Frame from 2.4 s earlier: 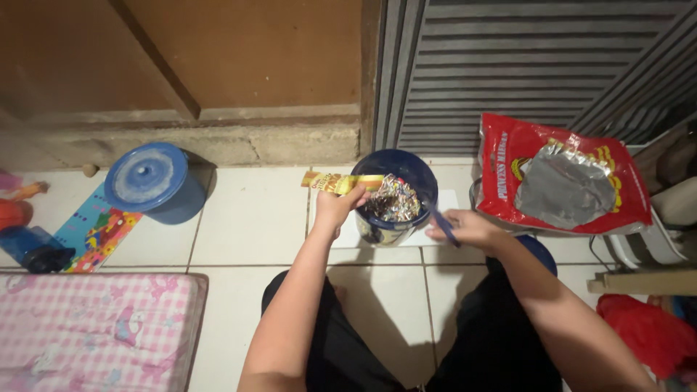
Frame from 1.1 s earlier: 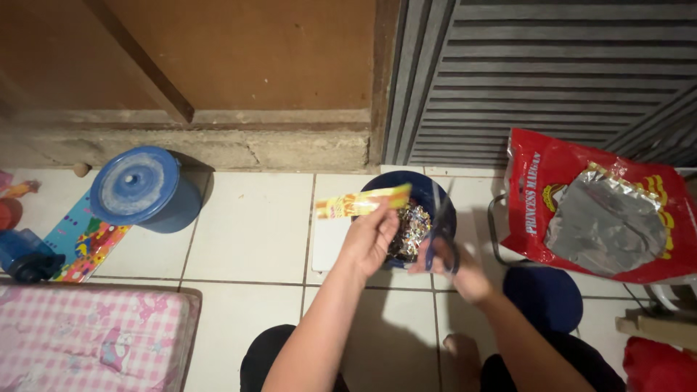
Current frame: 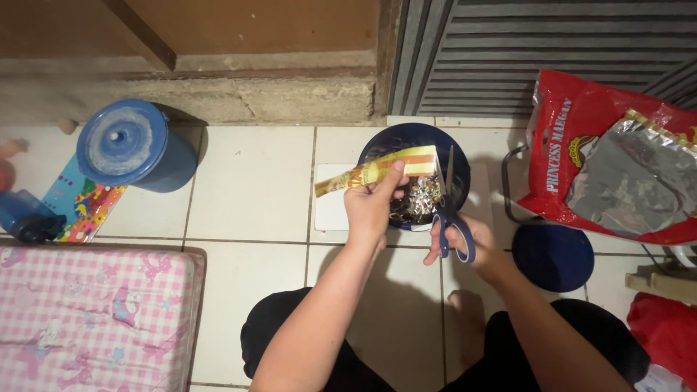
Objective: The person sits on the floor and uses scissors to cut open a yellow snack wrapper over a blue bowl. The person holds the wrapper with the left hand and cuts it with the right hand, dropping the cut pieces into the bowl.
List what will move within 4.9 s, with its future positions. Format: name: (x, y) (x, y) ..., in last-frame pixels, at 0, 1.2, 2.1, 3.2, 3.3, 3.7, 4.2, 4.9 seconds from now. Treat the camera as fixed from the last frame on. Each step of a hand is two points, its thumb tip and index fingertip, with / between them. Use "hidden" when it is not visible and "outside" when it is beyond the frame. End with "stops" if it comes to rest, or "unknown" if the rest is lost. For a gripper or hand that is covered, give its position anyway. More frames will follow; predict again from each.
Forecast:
blue-handled scissors: (448, 209) (441, 213) (444, 198) (437, 207) (439, 205) (437, 201) (436, 200) (441, 194)
right hand: (448, 230)/(434, 232) (440, 234)/(428, 238) (439, 217)/(432, 228) (433, 218)/(426, 232) (434, 216)/(427, 231) (431, 217)/(430, 235) (431, 213)/(428, 232) (435, 210)/(432, 228)

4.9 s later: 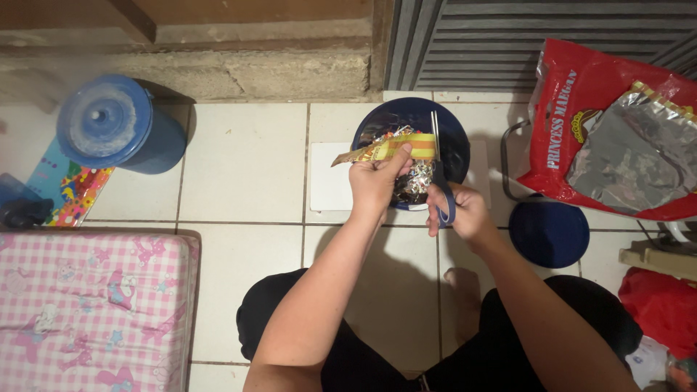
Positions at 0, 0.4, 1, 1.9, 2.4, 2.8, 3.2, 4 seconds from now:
blue-handled scissors: (439, 173) (429, 187) (436, 179) (435, 184) (435, 180) (438, 178) (434, 185) (436, 176)

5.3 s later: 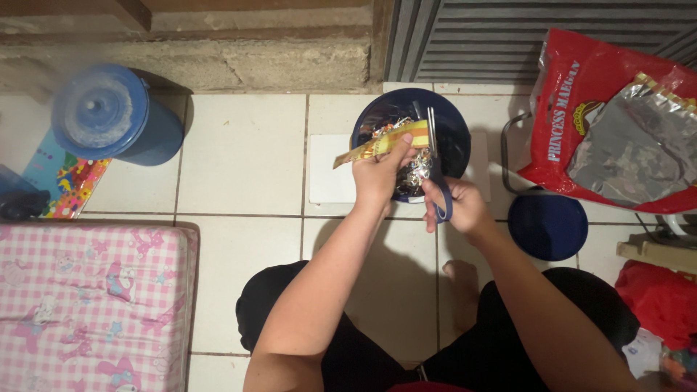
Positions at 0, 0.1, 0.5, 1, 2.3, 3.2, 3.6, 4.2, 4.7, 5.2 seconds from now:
left hand: (407, 139)/(406, 138) (404, 138)/(404, 136) (410, 139)/(409, 136) (415, 142)/(411, 138) (414, 143)/(412, 140) (414, 142)/(412, 137) (416, 144)/(413, 139) (414, 142)/(411, 138) (420, 146)/(417, 141) (408, 141)/(405, 138)

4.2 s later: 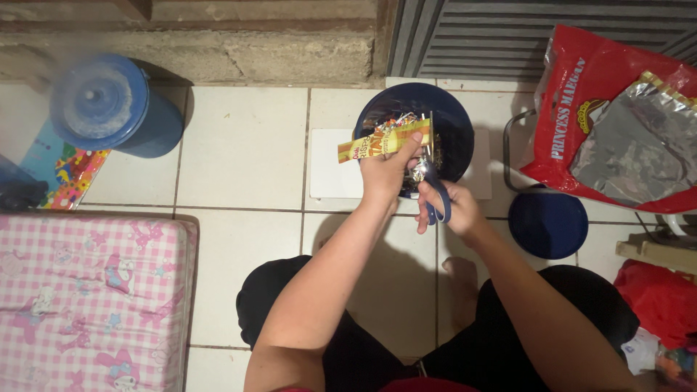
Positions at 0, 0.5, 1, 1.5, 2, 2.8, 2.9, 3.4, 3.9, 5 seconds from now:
yellow snack wrapper strip: (384, 143) (390, 143) (378, 141) (382, 144) (386, 142) (382, 143) (378, 141) (382, 142) (379, 143) (408, 151)
blue-handled scissors: (431, 174) (436, 167) (432, 174) (430, 174) (433, 168) (429, 174) (428, 173) (433, 167) (429, 175) (477, 138)
left hand: (417, 137)/(414, 134) (423, 142)/(420, 137) (411, 137)/(408, 133) (418, 140)/(413, 134) (423, 141)/(419, 136) (416, 138)/(410, 134) (416, 137)/(412, 132) (419, 139)/(414, 135) (418, 137)/(411, 134) (442, 159)/(439, 157)
right hand: (425, 184)/(421, 203) (428, 178)/(426, 200) (425, 184)/(422, 202) (422, 185)/(421, 203) (423, 180)/(425, 202) (420, 187)/(421, 204) (419, 188)/(423, 207) (422, 181)/(426, 201) (420, 187)/(420, 204) (451, 161)/(447, 158)

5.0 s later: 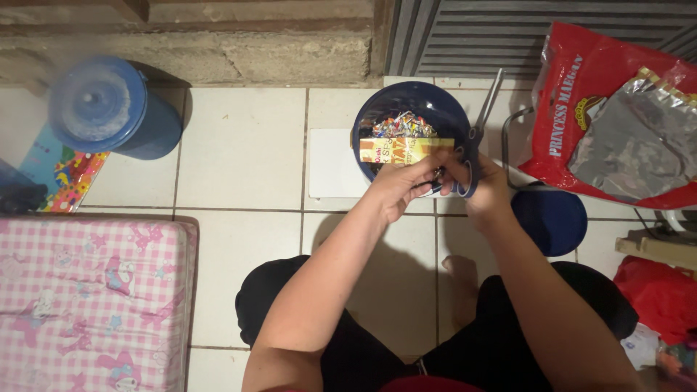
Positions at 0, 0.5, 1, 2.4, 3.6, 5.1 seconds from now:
yellow snack wrapper strip: (406, 150) (379, 126) (388, 133) (384, 133) stops
blue-handled scissors: (475, 137) (428, 175) (435, 172) (429, 173) stops
left hand: (440, 158)/(438, 156) (408, 126)/(406, 127) (418, 134)/(414, 131) stops
right hand: (449, 160)/(445, 157) (422, 192)/(415, 202) (426, 186)/(422, 202) (421, 188)/(420, 203) (420, 184)/(422, 204) (416, 185)/(424, 207)

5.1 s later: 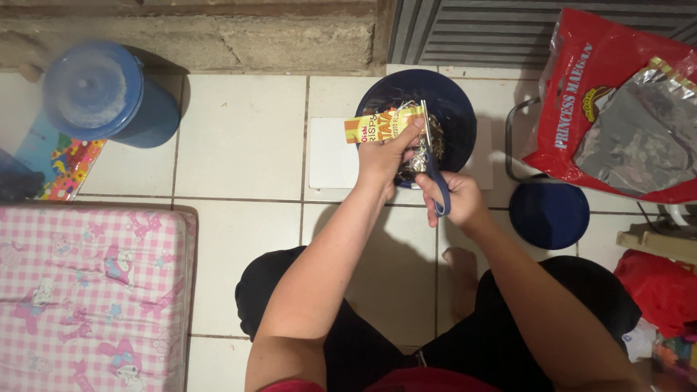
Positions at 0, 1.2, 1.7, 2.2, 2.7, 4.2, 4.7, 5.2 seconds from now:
yellow snack wrapper strip: (384, 125) (386, 127) (390, 129) (415, 141) (390, 117) (393, 122) stops
blue-handled scissors: (431, 162) (430, 163) (437, 157) (483, 128) (435, 166) (441, 157) (436, 161) (435, 160)
left hand: (422, 124)/(415, 122) (421, 123)/(414, 126) (427, 127)/(419, 127) (440, 147)/(439, 144) (410, 115)/(406, 114) (416, 124)/(410, 125) (418, 123)/(413, 120) (419, 121)/(414, 120)
right hand: (420, 177)/(427, 200) (419, 179)/(425, 201) (425, 171)/(431, 196) (452, 153)/(449, 153) (427, 181)/(421, 195) (433, 169)/(428, 190) (428, 172)/(425, 194) (423, 176)/(427, 197)

